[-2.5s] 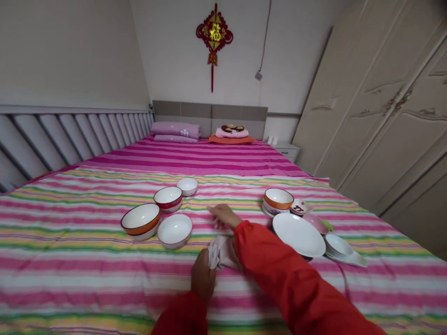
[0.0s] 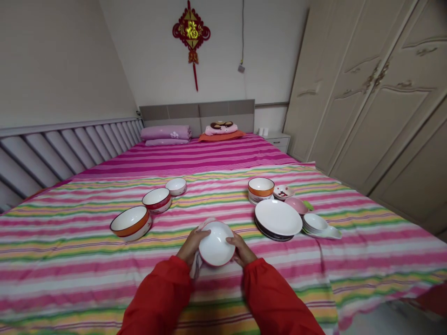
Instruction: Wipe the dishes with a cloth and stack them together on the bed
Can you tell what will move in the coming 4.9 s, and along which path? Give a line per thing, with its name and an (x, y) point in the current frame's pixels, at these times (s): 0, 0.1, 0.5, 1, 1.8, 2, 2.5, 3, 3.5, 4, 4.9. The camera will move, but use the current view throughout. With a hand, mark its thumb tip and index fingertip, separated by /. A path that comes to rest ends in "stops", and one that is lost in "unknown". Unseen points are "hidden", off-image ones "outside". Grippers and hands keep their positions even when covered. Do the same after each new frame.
pale cloth: (197, 263) (198, 265) (222, 270) (202, 267) (199, 265) (208, 265) (211, 228) (201, 222) (206, 228) (211, 236) (196, 235)
white patterned bowl: (217, 244) (217, 244) (216, 237) (217, 243) (217, 243) (215, 234) (219, 234) (215, 236) (215, 239) (216, 238) (220, 229)
left hand: (213, 231)/(216, 224) (212, 228)/(216, 224) (212, 241)/(207, 234) (211, 228)/(214, 223) (213, 229)/(214, 223) (207, 226)/(206, 220) (222, 238)/(225, 230) (214, 248)/(216, 245) unknown
right hand: (226, 237)/(218, 229) (228, 234)/(218, 229) (230, 231)/(224, 224) (231, 228)/(219, 230) (230, 229)/(219, 230) (229, 232)/(221, 226) (225, 236)/(223, 220) (223, 239)/(222, 221) (223, 241)/(221, 221) (225, 239)/(222, 223) (231, 232)/(228, 232)

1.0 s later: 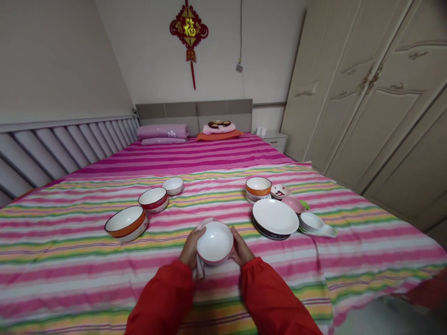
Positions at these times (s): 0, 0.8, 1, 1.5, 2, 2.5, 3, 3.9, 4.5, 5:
pale cloth: (200, 267) (197, 265) (206, 264) (209, 227) (199, 221) (203, 228) (209, 236) (194, 234) (199, 239) (200, 239)
white patterned bowl: (214, 243) (215, 242) (213, 234) (217, 233) (213, 235) (213, 238) (214, 237) (218, 229) (259, 175) (258, 182)
left hand: (209, 227)/(212, 222) (211, 229)/(212, 222) (205, 225)/(204, 219) (220, 237)/(223, 229) (211, 248)/(214, 244) unknown
right hand: (229, 227)/(217, 229) (228, 228)/(217, 229) (227, 231)/(219, 225) (223, 235)/(221, 220) (221, 238)/(220, 220) (221, 240)/(219, 221) (223, 238)/(220, 223) (229, 232)/(226, 231) (268, 177)/(265, 177) (270, 183)/(267, 187)

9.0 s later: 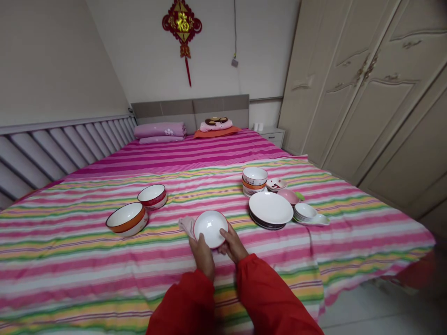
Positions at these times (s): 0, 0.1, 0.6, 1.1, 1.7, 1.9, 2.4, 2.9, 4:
pale cloth: (188, 227) (188, 227) (186, 225) (192, 218) (193, 218) (189, 221) (196, 217) (197, 229) (198, 230)
left hand: (202, 231)/(194, 227) (205, 230)/(196, 225) (201, 228)/(198, 224) (202, 221)/(206, 220) (203, 223)/(206, 221) (199, 225)/(200, 222) (200, 215)/(209, 217) (203, 234)/(209, 235) (200, 232)/(206, 232)
right hand: (219, 229)/(217, 219) (220, 229)/(217, 219) (218, 230)/(217, 217) (221, 226)/(214, 222) (221, 226)/(215, 224) (222, 225)/(216, 221) (224, 227)/(217, 230) (223, 230)/(223, 229) (222, 231)/(223, 231)

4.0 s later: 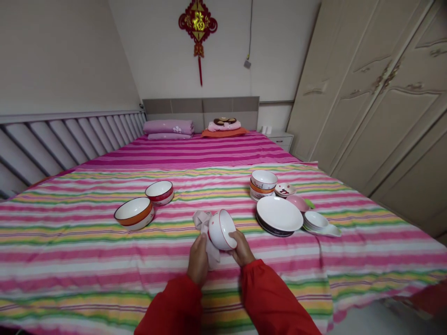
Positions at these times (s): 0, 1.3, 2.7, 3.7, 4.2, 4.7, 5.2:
pale cloth: (205, 230) (195, 227) (198, 228) hidden hidden (190, 228) (189, 233)
white bowl with pink pattern: (222, 230) (220, 234) (277, 205) stops
orange bowl with white inside: (133, 211) (133, 211) (133, 211) (133, 211) (133, 214) (171, 204) (219, 228)
left hand: (206, 232)/(212, 233) (187, 228)/(189, 232) (184, 231)/(186, 238) unknown
right hand: (228, 233)/(229, 233) (226, 230)/(224, 228) (288, 199)/(285, 208) (147, 205)/(151, 214) (143, 214)/(142, 212) (182, 212)/(180, 212) (228, 236)/(228, 234)

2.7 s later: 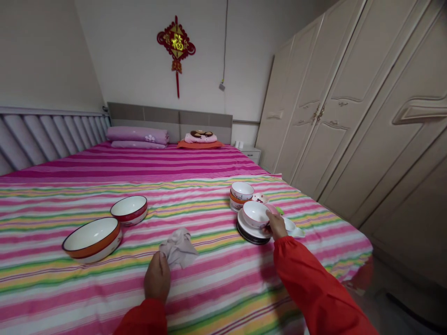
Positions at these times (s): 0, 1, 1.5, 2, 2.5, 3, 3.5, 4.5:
pale cloth: (179, 248) hidden hidden (169, 249) (169, 255) (186, 253) (182, 241) (184, 252)
orange bowl with white inside: (92, 239) (92, 239) (93, 240) (148, 223) (203, 244) (202, 242) (204, 247) (207, 243)
right hand: (264, 209)/(263, 217) (116, 226)/(121, 238) (107, 238)/(105, 237) (162, 231)/(160, 231) (213, 251)/(213, 249) (213, 243)/(208, 234) (214, 244)/(209, 235) (214, 244)/(214, 231)

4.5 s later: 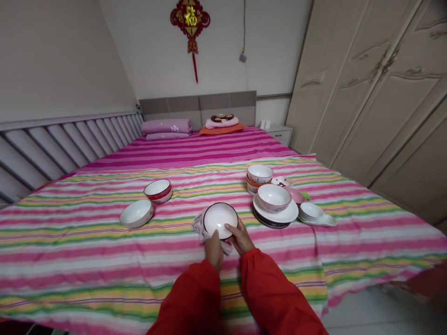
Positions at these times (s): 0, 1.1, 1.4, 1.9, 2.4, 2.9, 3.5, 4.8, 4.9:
pale cloth: (200, 227) (203, 210) (200, 227) (200, 225) (199, 215) (199, 212) (199, 219) (217, 235) (212, 232)
left hand: (219, 226)/(220, 226) (210, 217)/(206, 206) (220, 225)/(218, 224) (218, 224)/(216, 221) (213, 221)/(210, 218) (208, 219)/(205, 211) (211, 213)/(214, 210) (215, 225)/(224, 227) (211, 224)/(218, 223)
right hand: (225, 223)/(227, 212) (225, 223)/(224, 217) (226, 223)/(226, 217) (227, 221)/(226, 217) (227, 221)/(225, 215) (226, 221)/(225, 215) (228, 218)/(225, 224) (228, 219)/(229, 222) (227, 220)/(228, 222)

